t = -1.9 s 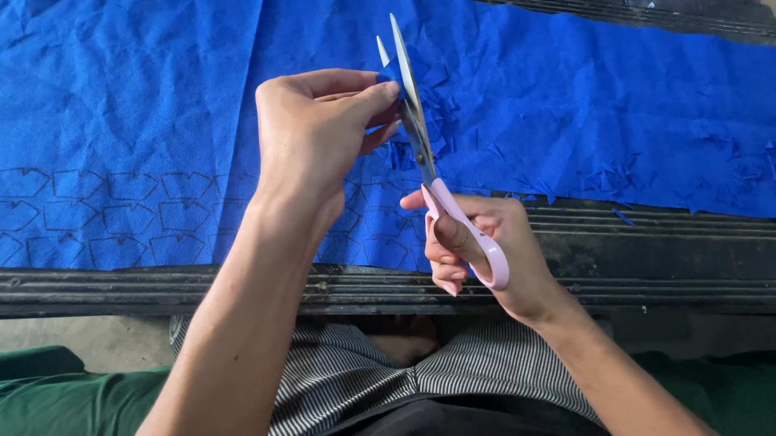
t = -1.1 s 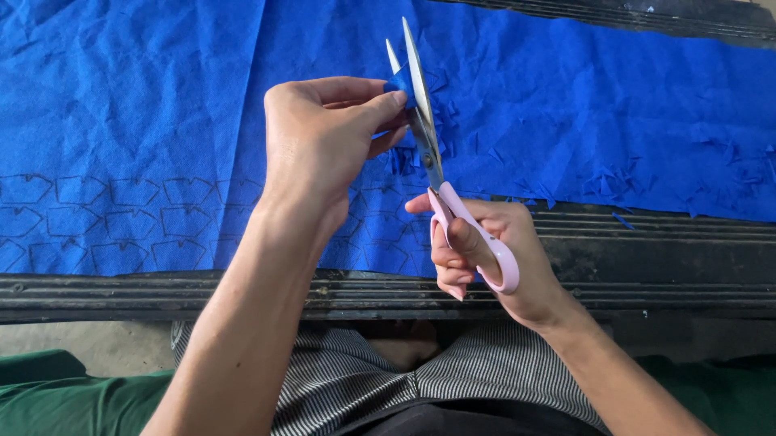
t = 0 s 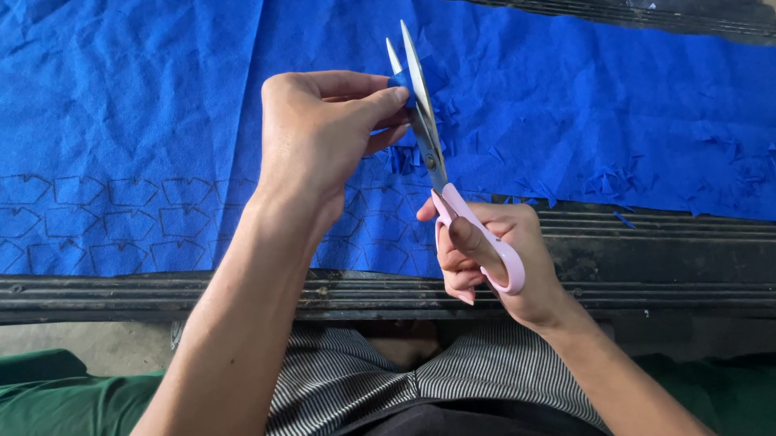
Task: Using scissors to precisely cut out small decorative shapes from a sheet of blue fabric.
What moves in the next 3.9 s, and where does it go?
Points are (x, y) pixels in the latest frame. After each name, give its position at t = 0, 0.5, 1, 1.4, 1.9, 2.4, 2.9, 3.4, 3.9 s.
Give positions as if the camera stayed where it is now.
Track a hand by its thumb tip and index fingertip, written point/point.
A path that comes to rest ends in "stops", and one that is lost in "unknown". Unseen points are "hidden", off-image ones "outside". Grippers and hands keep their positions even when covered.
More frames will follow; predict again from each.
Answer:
pink-handled scissors: (433, 167) (431, 166) (435, 170) (433, 166) (431, 165) (431, 163) (433, 163) (433, 163) (481, 105)
small blue fabric cutout: (401, 85) (400, 85) (389, 60) (399, 83) (401, 86) (402, 88) (403, 87) (402, 87) (402, 94)
left hand: (398, 95)/(400, 88) (397, 95)/(400, 88) (376, 77)/(371, 69) (389, 85)/(392, 66) (396, 90)/(391, 80) (398, 93)/(393, 82) (396, 93)/(394, 83) (396, 93)/(394, 82) (384, 111)/(382, 102)
right hand: (454, 221)/(421, 226) (449, 220)/(418, 226) (455, 225)/(413, 225) (455, 223)/(409, 217) (453, 223)/(408, 215) (453, 222)/(408, 213) (458, 216)/(419, 220) (447, 220)/(421, 222) (446, 165)/(440, 148)

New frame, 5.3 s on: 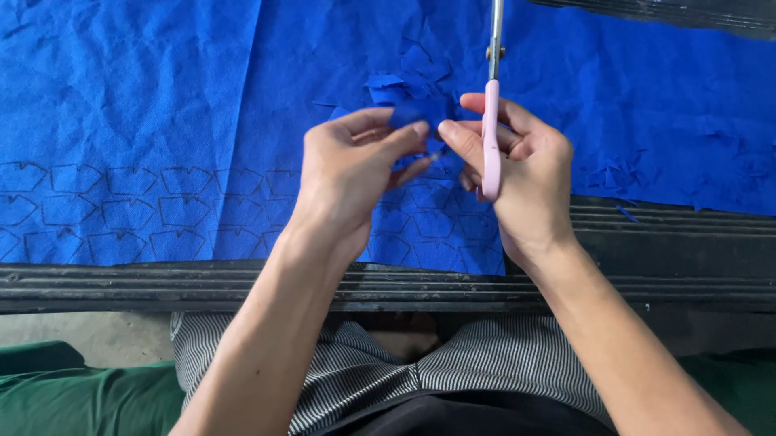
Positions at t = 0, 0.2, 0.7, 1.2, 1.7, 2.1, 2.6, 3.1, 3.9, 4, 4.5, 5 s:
pink-handled scissors: (495, 67) (469, 100) (440, 134) (441, 141) (441, 141) (442, 140) (443, 139) (446, 142) (444, 146) (444, 146) (441, 149) (501, 115)
small blue fabric cutout: (416, 121) (395, 79) (404, 68) (403, 71) (406, 71) (407, 71) (407, 70) (408, 72) (407, 74) (406, 75) (403, 84) (392, 125)
left hand: (418, 127)/(401, 114) (401, 95)/(394, 79) (407, 81)/(397, 84) (406, 80)/(399, 86) (410, 85)/(399, 88) (411, 84)/(406, 91) (410, 83)/(403, 89) (415, 85)/(405, 88) (412, 87)/(400, 89) (412, 89)/(401, 92) (410, 94)/(407, 103) (381, 134)/(375, 128)
right hand: (449, 135)/(460, 103) (453, 147)/(434, 155) (454, 184)/(405, 182) (457, 193)/(408, 190) (458, 188)/(409, 190) (460, 190)/(409, 189) (457, 191)/(410, 189) (456, 196)/(422, 200) (452, 198)/(426, 204) (452, 198)/(426, 204) (449, 201)/(426, 210) (457, 173)/(487, 141)

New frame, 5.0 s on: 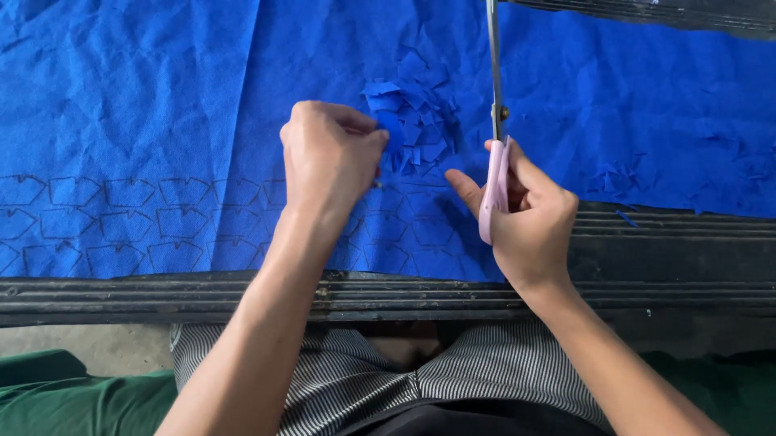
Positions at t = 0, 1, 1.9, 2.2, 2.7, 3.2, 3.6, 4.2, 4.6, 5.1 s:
pink-handled scissors: (497, 119) (501, 118) (494, 123) (488, 123) (445, 147) (480, 181) (483, 188) (473, 194) (487, 190) (436, 183)
small blue fabric cutout: (389, 128) (334, 113) hidden hidden hidden hidden hidden hidden hidden hidden
large blue fabric sheet: (361, 149) (361, 149) (361, 149) (352, 145) (352, 146) (339, 120) (336, 124) (328, 130) (316, 135) (299, 140)
left hand: (378, 138)/(372, 132) (331, 128)/(328, 123) (389, 219)/(372, 170) (426, 245)/(410, 197) (414, 224)/(415, 207) (410, 228)/(407, 212) (403, 235)/(399, 220) (408, 234)/(406, 217) (395, 239)/(397, 218) (397, 237)/(400, 222)
right hand: (454, 177)/(484, 144) (461, 176)/(486, 141) (462, 179)/(486, 143) (459, 182)/(483, 143) (462, 216)/(446, 172) (539, 214)/(513, 209) (541, 208)/(519, 212) (526, 212)/(523, 218) (541, 208)/(512, 215) (486, 194)/(514, 196)

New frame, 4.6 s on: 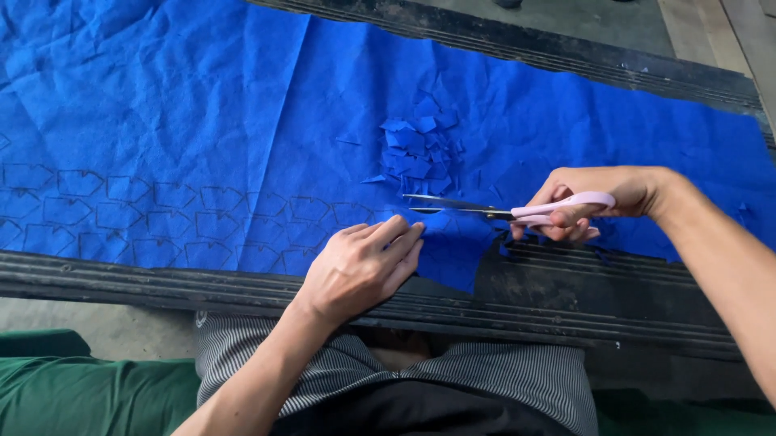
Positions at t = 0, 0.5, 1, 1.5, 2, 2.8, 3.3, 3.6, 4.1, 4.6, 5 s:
pink-handled scissors: (497, 214) (452, 203) (436, 204) (427, 204) (418, 203) (395, 200) (380, 199) (367, 198) (356, 199) (374, 198) (459, 184)
large blue fabric sheet: (361, 150) (357, 150) (349, 151) (348, 152) (342, 155) (333, 155) (334, 155) (330, 157) (325, 160) (334, 159) (352, 159)
left hand: (413, 250)/(416, 231) (416, 246)/(420, 233) (413, 246)/(415, 234) (409, 248)/(415, 236) (409, 249)/(417, 241) (408, 252)/(419, 241) (411, 259)/(426, 246) (411, 258)/(424, 246) (412, 262)/(423, 250) (417, 260)/(426, 252) (420, 246)/(424, 237)
right hand: (546, 234)/(519, 239) (497, 215)/(522, 220) (477, 216)/(513, 205) (472, 216)/(506, 214) (461, 224)/(485, 220) (436, 225)/(465, 220) (420, 221)/(441, 219) (407, 214)/(431, 215) (392, 218)/(425, 216) (413, 218)/(435, 219) (478, 227)/(478, 226)

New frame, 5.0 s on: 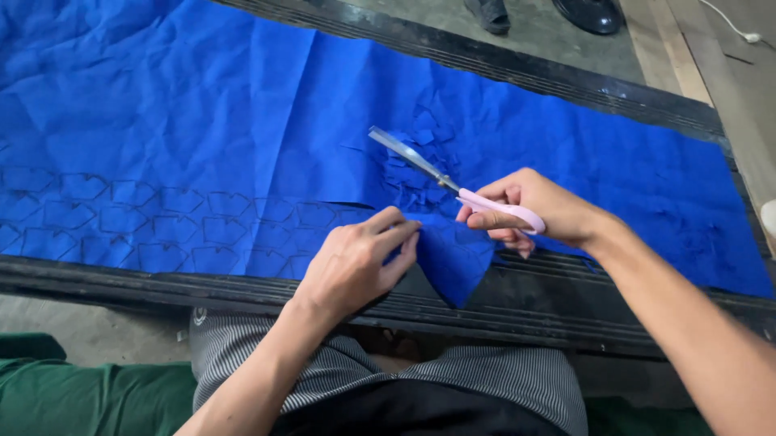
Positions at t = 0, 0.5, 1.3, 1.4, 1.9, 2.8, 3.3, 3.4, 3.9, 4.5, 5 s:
pink-handled scissors: (450, 185) (475, 166) (488, 164) (489, 164) (498, 161) (485, 228) (481, 241) (488, 246) (475, 228) stops
large blue fabric sheet: (354, 155) (363, 157) (369, 157) (370, 160) (372, 155) (365, 142) stops
left hand: (415, 240)/(419, 232) (404, 211)/(411, 205) (422, 215)/(415, 216) (426, 215)/(405, 204) (431, 223)/(421, 214) (393, 169)/(389, 181) (371, 165)/(373, 178) (368, 163)/(371, 179) (401, 184)/(386, 199) stops
right hand: (467, 225)/(467, 226) (453, 221)/(464, 215) (465, 222)/(470, 203) (466, 222)/(471, 202) (470, 218)/(481, 199) (490, 267)/(486, 274) (501, 276)/(493, 291) (512, 280)/(500, 297) (506, 253)/(493, 276) (506, 256)/(488, 278) (508, 260)/(488, 280)

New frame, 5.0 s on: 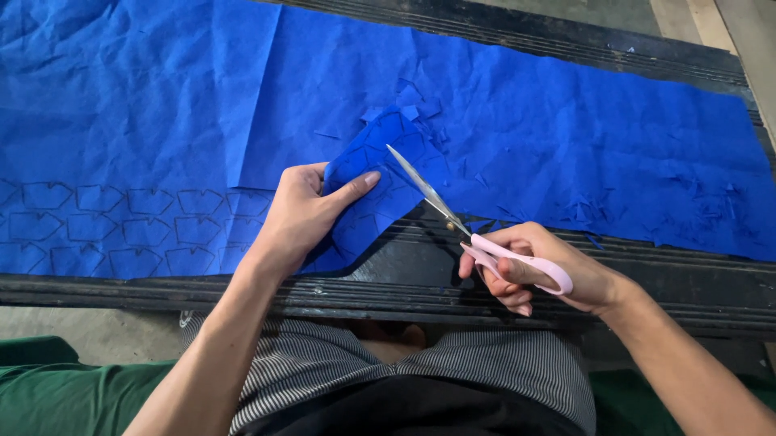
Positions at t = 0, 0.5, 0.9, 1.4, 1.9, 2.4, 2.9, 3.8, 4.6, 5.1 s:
left hand: (377, 180)/(367, 195) (380, 183)/(370, 198) (378, 185)/(369, 198) (379, 187)/(369, 198) (377, 187)/(368, 197) (378, 187)/(370, 195) (380, 185)/(371, 194) (375, 175)/(373, 182) (370, 180)/(366, 192) (368, 171)/(371, 180)
right hand: (493, 260)/(478, 276) (490, 265)/(478, 275) (495, 263)/(482, 277) (487, 265)/(511, 291) (493, 266)/(493, 283) (492, 271)/(491, 282) (482, 272)/(482, 281) (480, 279)/(483, 277) (476, 271)/(470, 274) (469, 273)/(476, 276)

